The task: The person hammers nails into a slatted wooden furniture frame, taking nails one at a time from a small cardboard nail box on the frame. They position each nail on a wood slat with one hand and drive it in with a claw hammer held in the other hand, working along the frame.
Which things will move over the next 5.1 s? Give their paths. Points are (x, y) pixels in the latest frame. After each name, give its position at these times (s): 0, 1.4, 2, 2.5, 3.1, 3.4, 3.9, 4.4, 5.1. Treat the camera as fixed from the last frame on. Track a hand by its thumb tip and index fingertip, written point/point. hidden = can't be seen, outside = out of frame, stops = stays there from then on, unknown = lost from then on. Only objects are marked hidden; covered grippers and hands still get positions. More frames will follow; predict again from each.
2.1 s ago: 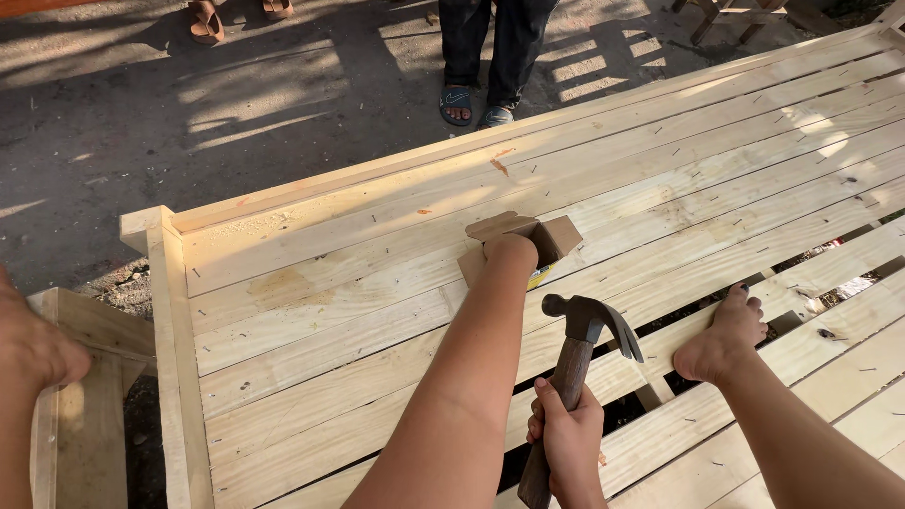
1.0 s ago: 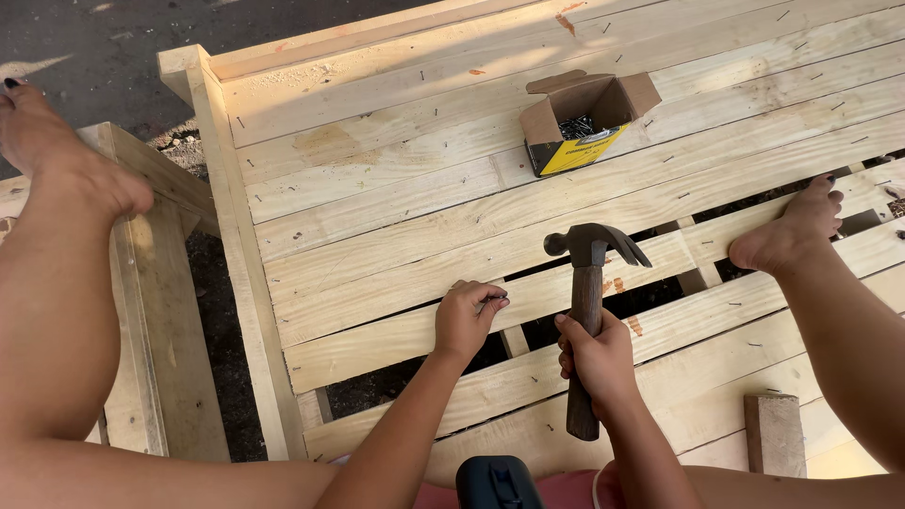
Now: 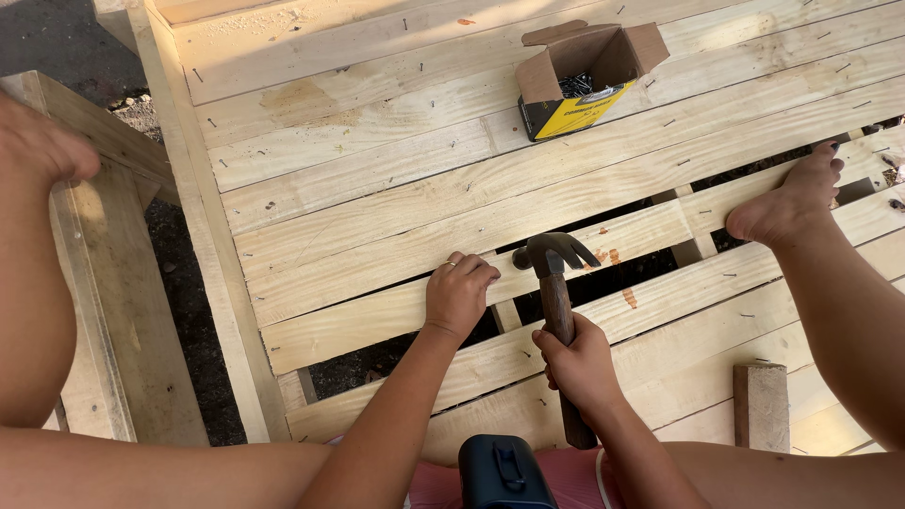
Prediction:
claw hammer with wooden handle: (557, 308) (543, 331) (562, 308) (543, 325) (539, 327) (595, 286) (560, 281) (828, 76) (736, 54)
left hand: (486, 277)/(492, 280) (499, 282)/(495, 247) (497, 278)/(489, 253) (466, 252)/(451, 214) (468, 254)/(452, 216) (466, 252)/(452, 215) (464, 251)/(451, 214) (520, 144)/(527, 115) (483, 7)/outside
right hand: (535, 332)/(542, 338) (527, 337)/(535, 362) (545, 315)/(550, 341) (532, 330)/(538, 353) (529, 332)/(540, 345) (581, 301)/(575, 320) (545, 286)/(546, 311) (770, 107)/(760, 111) (689, 52)/(692, 70)

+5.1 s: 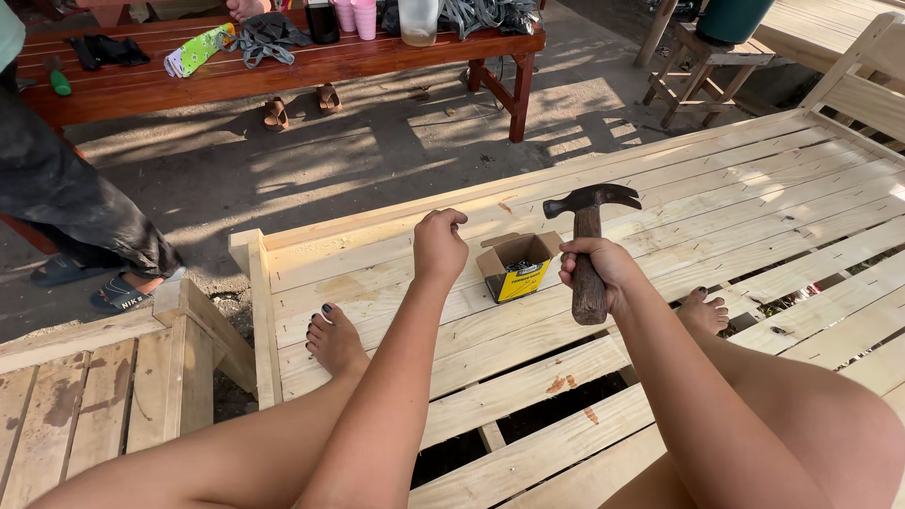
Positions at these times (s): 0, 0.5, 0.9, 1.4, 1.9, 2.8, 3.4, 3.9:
claw hammer with wooden handle: (588, 243) (579, 278) (550, 275) (559, 278) (531, 268) (545, 236) (694, 61) (696, 239)
yellow cardboard nail box: (518, 266) (518, 260) (502, 282) (481, 299) stops
left hand: (452, 231)/(465, 220) (525, 300)/(475, 239) (500, 310)/(472, 253) (465, 282)/(450, 274) (469, 291)/(458, 258) (527, 219)/(536, 229) (564, 138)/(570, 144) (653, 320)/(658, 310)
right hand: (565, 244)/(569, 252) (561, 286)/(565, 289) (537, 287)/(539, 288) (542, 284)/(547, 292) (517, 276)/(518, 282) (531, 246)/(528, 246) (664, 97)/(664, 98) (679, 260)/(676, 252)

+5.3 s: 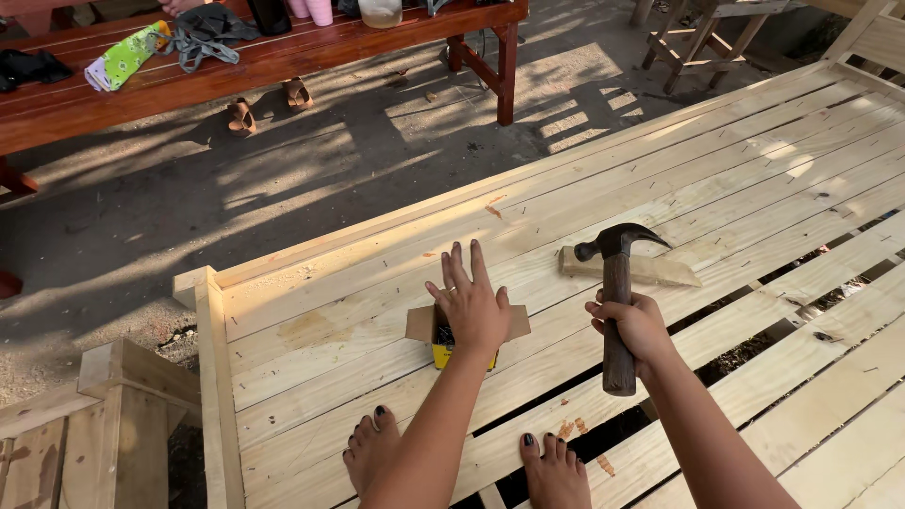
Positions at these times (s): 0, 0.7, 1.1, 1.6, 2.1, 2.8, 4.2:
claw hammer with wooden handle: (617, 294) (580, 300) (497, 291) (470, 287) (445, 317) (584, 232) (584, 186)
yellow cardboard nail box: (458, 336) (483, 332) (470, 337) (456, 336) (263, 342) (261, 354) hidden
left hand: (503, 293)/(468, 250) (484, 358)/(449, 302) (470, 368)/(440, 312) (478, 346)/(444, 304) (305, 334)/(231, 354) (404, 262)/(392, 247) (496, 217)/(489, 190)
right hand: (595, 307)/(596, 298) (565, 317)/(562, 311) (484, 307)/(481, 307) (455, 312)/(449, 296) (432, 339)/(428, 327) (569, 265)/(573, 252) (569, 188)/(581, 180)

